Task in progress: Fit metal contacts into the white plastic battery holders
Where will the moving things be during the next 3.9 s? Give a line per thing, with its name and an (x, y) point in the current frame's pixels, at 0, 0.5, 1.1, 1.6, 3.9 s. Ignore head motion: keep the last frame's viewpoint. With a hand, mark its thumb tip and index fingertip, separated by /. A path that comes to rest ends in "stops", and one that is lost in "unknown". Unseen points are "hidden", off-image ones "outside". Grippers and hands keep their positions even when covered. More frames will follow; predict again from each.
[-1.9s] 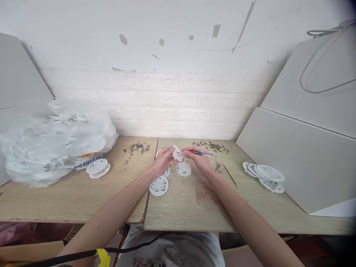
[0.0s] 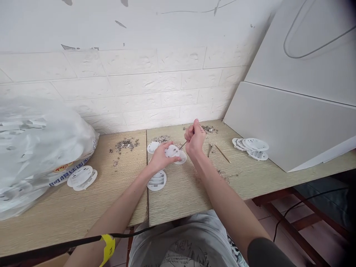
blue-handled screwdriver: (187, 141) (184, 144) (184, 145) (181, 146) hidden
left hand: (182, 158)/(176, 143) (182, 157)/(176, 144) (184, 157)/(177, 148) (182, 157)/(177, 149) (181, 158)/(177, 158)
right hand: (200, 116)/(192, 131) (197, 119)/(192, 135) (197, 120)/(192, 136) (192, 123)/(188, 137) unknown

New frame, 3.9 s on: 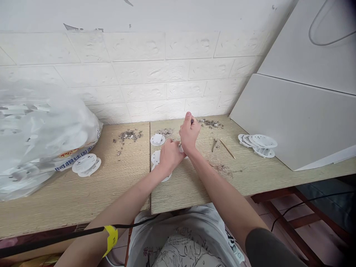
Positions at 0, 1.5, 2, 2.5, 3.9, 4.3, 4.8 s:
blue-handled screwdriver: hidden (186, 138) (188, 137) (201, 131) (182, 133) (180, 133) (181, 135)
round white plastic battery holder: (181, 149) (182, 147) (182, 147) (182, 147) (166, 131) (170, 134) (168, 137)
left hand: (184, 151)/(181, 150) (187, 150)/(181, 146) (187, 149)/(181, 147) (188, 147)/(182, 141) (168, 131)/(165, 134) (170, 134)/(169, 134) (166, 133)/(165, 132)

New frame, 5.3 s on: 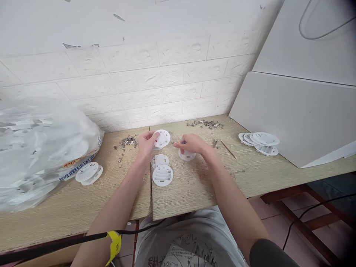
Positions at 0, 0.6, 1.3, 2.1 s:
round white plastic battery holder: (162, 139) (176, 156) stops
round white plastic battery holder: (187, 154) (200, 142) stops
left hand: (161, 133)/(159, 133) (176, 148)/(174, 146) (177, 153)/(176, 152) (175, 152)/(175, 152)
right hand: (175, 145)/(184, 153) (176, 149)/(177, 149) (181, 152)/(179, 153) (181, 153)/(178, 154)

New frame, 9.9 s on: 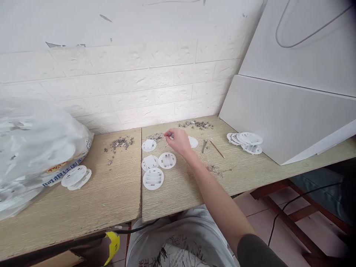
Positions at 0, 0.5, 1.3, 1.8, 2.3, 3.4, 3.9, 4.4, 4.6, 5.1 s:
blue-handled screwdriver: (171, 137) (171, 141) (174, 144) (177, 139) (179, 136) (185, 139) (185, 139) (184, 139) (184, 140) (182, 137)
round white plastic battery holder: (167, 160) (167, 160) (170, 161) (162, 145) (167, 142) stops
right hand: (168, 137)/(164, 137) (168, 140)/(162, 142) (171, 145)/(167, 141) (169, 139)/(166, 140) (170, 137)/(168, 137) (170, 139)/(173, 138) (171, 137)/(173, 141) (171, 137)/(174, 141) (171, 138)/(175, 141) (171, 137)/(172, 141)

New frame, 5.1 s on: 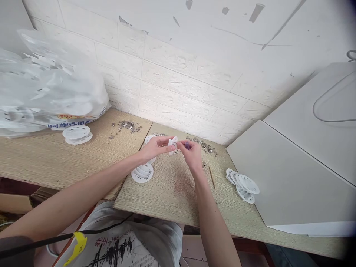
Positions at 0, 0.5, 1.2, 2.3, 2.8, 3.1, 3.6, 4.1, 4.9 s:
blue-handled screwdriver: (187, 148) (186, 150) (184, 152) (186, 147) (185, 148) (181, 149) (182, 148) (183, 152) (183, 153)
round white plastic battery holder: (172, 145) (164, 145) (166, 149) (173, 146) (168, 146) (164, 148) (164, 149) (164, 149) (164, 153)
left hand: (176, 147)/(179, 140) (170, 142)/(169, 133) (174, 142)/(172, 144) (178, 154)/(180, 142) (174, 148)/(176, 141) (172, 146)/(173, 143) (172, 145)/(172, 143) stops
right hand: (178, 142)/(176, 146) (176, 142)/(176, 146) (173, 143)/(174, 146) (177, 143)/(177, 147) (174, 143)/(173, 147) (171, 144)/(172, 148) stops

